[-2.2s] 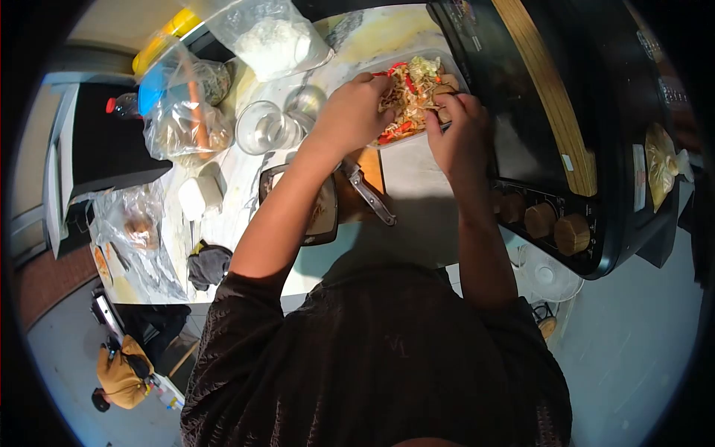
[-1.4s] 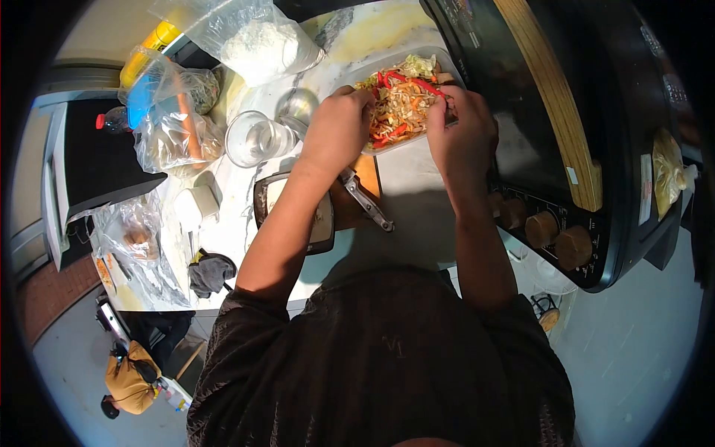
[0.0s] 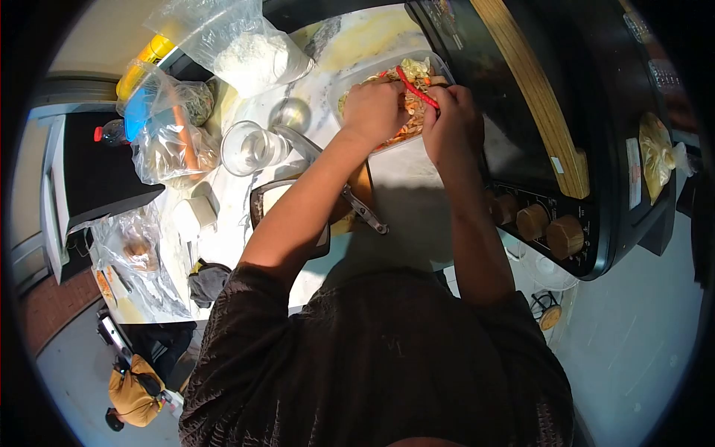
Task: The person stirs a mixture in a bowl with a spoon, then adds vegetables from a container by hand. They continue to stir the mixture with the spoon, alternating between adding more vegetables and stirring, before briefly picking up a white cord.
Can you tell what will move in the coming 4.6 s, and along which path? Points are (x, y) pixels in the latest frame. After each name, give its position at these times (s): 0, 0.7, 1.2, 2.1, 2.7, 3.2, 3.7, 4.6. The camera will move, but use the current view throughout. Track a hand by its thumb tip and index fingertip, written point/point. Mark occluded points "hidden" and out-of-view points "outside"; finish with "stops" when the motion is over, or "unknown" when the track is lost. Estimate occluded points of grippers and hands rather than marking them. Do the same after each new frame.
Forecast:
long red chili pepper: (414, 89) (415, 91) (406, 94) (383, 107) stops
handful of shredded carrot and sprouts: (404, 107) (403, 109) (390, 103) (306, 149) (267, 217) (269, 217) (294, 225) (294, 225)
left hand: (404, 112)/(399, 94) (401, 117)/(397, 91) (388, 110)/(385, 94) (305, 158)/(304, 145) (265, 236)/(265, 227) (264, 235)/(264, 223) (259, 225)/(261, 215) (281, 229)/(272, 220)
right hand: (428, 103)/(433, 89) (430, 106)/(434, 89) (426, 109)/(433, 91) (359, 152)/(363, 129) (278, 222)/(276, 211) (291, 214)/(285, 204) (291, 216)/(288, 203) (309, 213)/(308, 200)

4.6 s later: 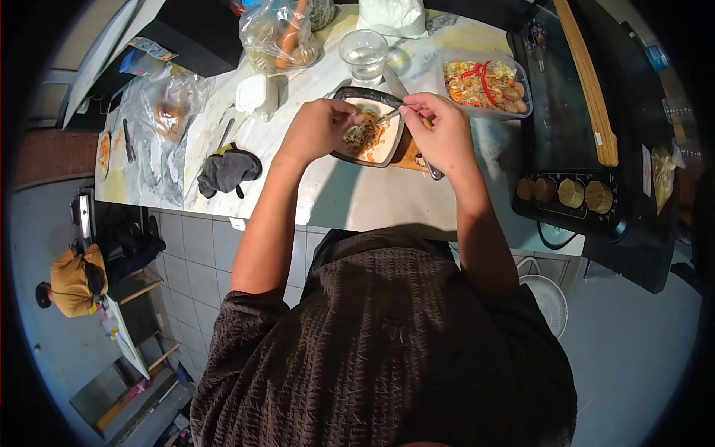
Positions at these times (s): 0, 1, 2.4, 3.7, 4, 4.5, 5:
pinch of shredded vegetables: hidden hidden (476, 85) (363, 111) (351, 121) (361, 122) (361, 122)
left hand: (364, 119)/(356, 111) (363, 120)/(370, 107) (374, 120)/(368, 106) (323, 135)/(319, 128) (315, 137)/(306, 130) (335, 114)/(331, 113) (369, 99)/(363, 95)
right hand: (406, 109)/(409, 100) (463, 98)/(466, 85) (475, 91)/(475, 76) (363, 106)/(355, 97) (359, 113)/(353, 106) (387, 108)/(384, 94) (482, 93)/(473, 81)

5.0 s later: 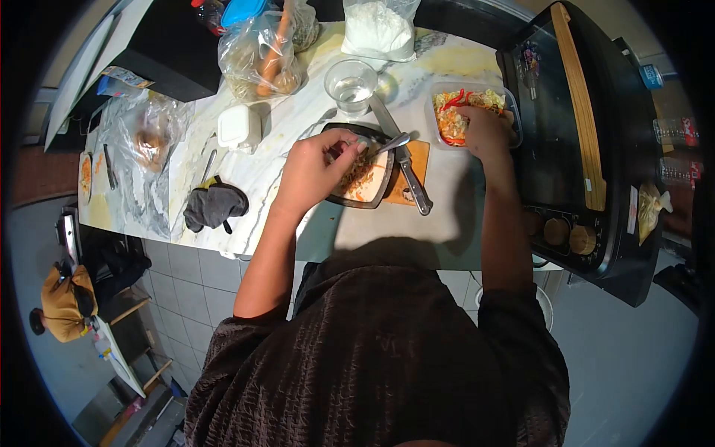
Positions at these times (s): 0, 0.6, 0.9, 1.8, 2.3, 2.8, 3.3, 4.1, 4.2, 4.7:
pinch of shredded cabbage: (488, 102) (487, 103) (488, 103) (490, 110) (376, 150) (351, 155) (343, 165) (354, 163) (354, 163) hidden
left hand: (359, 145)/(352, 139) (359, 145)/(355, 137) (352, 149)/(348, 140) (331, 151)/(327, 144) (310, 168)/(304, 163) (298, 174)/(294, 168) (308, 169)/(303, 162) (333, 154)/(329, 145) (342, 150)/(338, 144) (370, 138)/(367, 138)
right hand: (471, 121)/(462, 109) (466, 127)/(460, 121) (469, 126)/(464, 123) (485, 105)/(487, 113) (376, 154)/(378, 145) (359, 155)/(358, 149) (358, 165)/(361, 161) (371, 171)/(368, 154) (407, 153)/(411, 138) (474, 128)/(468, 123)

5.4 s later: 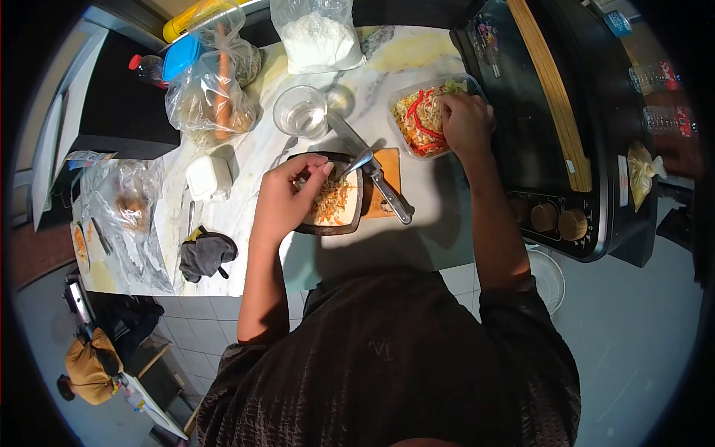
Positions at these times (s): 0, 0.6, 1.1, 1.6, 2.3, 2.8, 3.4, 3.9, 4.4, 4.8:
pinch of pale vegetable shreds: hidden (437, 100) (435, 106) (445, 108) (336, 169) (316, 186) (319, 190) hidden hidden hidden
left hand: (327, 166)/(323, 160) (323, 172)/(319, 165) (315, 180)/(312, 173) (312, 181)/(309, 174) (280, 203)/(278, 198) (268, 226)/(267, 219) (291, 209)/(288, 202) (322, 180)/(317, 176) (330, 169)/(328, 164) (319, 174)/(317, 167)
right hand: (447, 109)/(441, 100) (446, 122)/(438, 110) (439, 125)/(436, 118) (443, 107)/(446, 99) (343, 171)/(343, 155) (323, 185)/(315, 175) (351, 174)/(343, 155) (449, 124)/(438, 118) (448, 123)/(440, 121) (449, 125)/(444, 123)

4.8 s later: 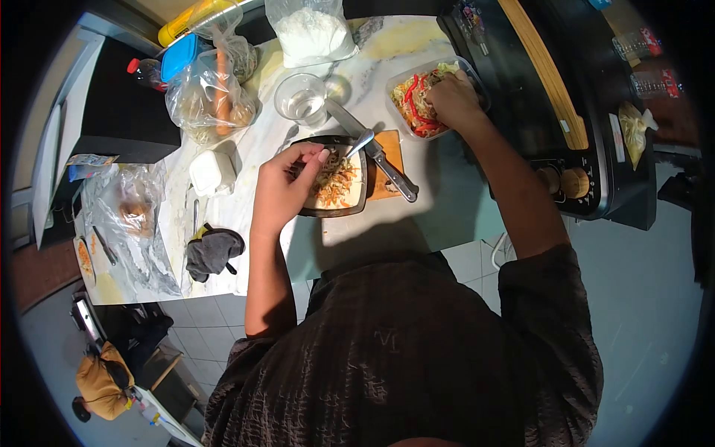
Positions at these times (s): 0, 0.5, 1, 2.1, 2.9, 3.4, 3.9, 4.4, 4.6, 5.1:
pinch of cabbage and sprouts: (430, 89) (431, 87) (416, 95) (334, 168) (332, 170) (332, 170) (332, 170) hidden hidden hidden
pinch of pale green cabbage: hidden hidden hidden hidden (447, 71) (447, 71) (438, 74) (430, 76) (431, 78) (444, 77)
left hand: (324, 153)/(321, 148) (305, 176)/(302, 170) (296, 185)/(294, 179) (290, 191)/(289, 185) (307, 162)/(306, 158) (305, 159)/(304, 154) (307, 161)/(305, 155) (305, 164)/(304, 158) (305, 162)/(303, 159) (301, 167)/(301, 162)
right hand: (445, 105)/(440, 103) (441, 100)/(440, 97) (414, 93)/(419, 86) (342, 172)/(334, 164) (421, 102)/(430, 101) (424, 94)/(429, 89) (430, 89)/(420, 79) (436, 91)/(425, 86) (433, 90)/(427, 88) (436, 78)/(441, 73)

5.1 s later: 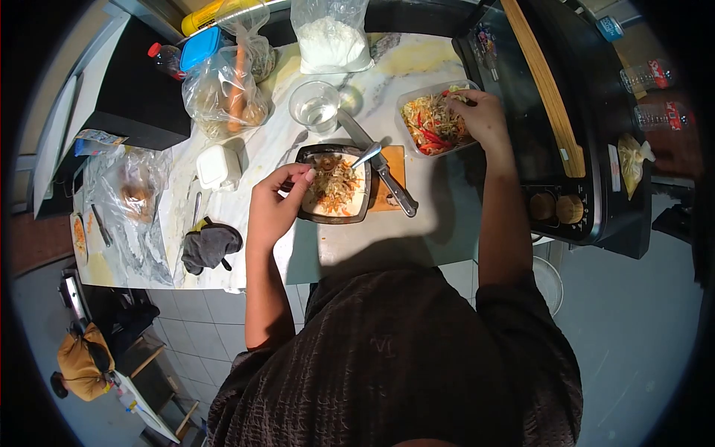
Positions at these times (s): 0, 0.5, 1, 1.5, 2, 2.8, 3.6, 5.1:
pinch of pale green cabbage: (454, 98) (400, 117) (337, 151) (344, 176) stops
left hand: (309, 172)/(309, 167) (298, 190)/(297, 183) (273, 223)/(272, 216) (282, 224)/(282, 217) (300, 214)/(300, 206) (309, 184)/(308, 179) (327, 172)/(325, 169) (324, 179)/(322, 176)
right hand: (446, 99)/(451, 94) (384, 124)/(385, 116) (332, 165)/(330, 154) (328, 170)/(328, 162) (442, 111)/(450, 102) (441, 112)/(438, 99) (434, 132)/(423, 120) (423, 126)/(421, 122)

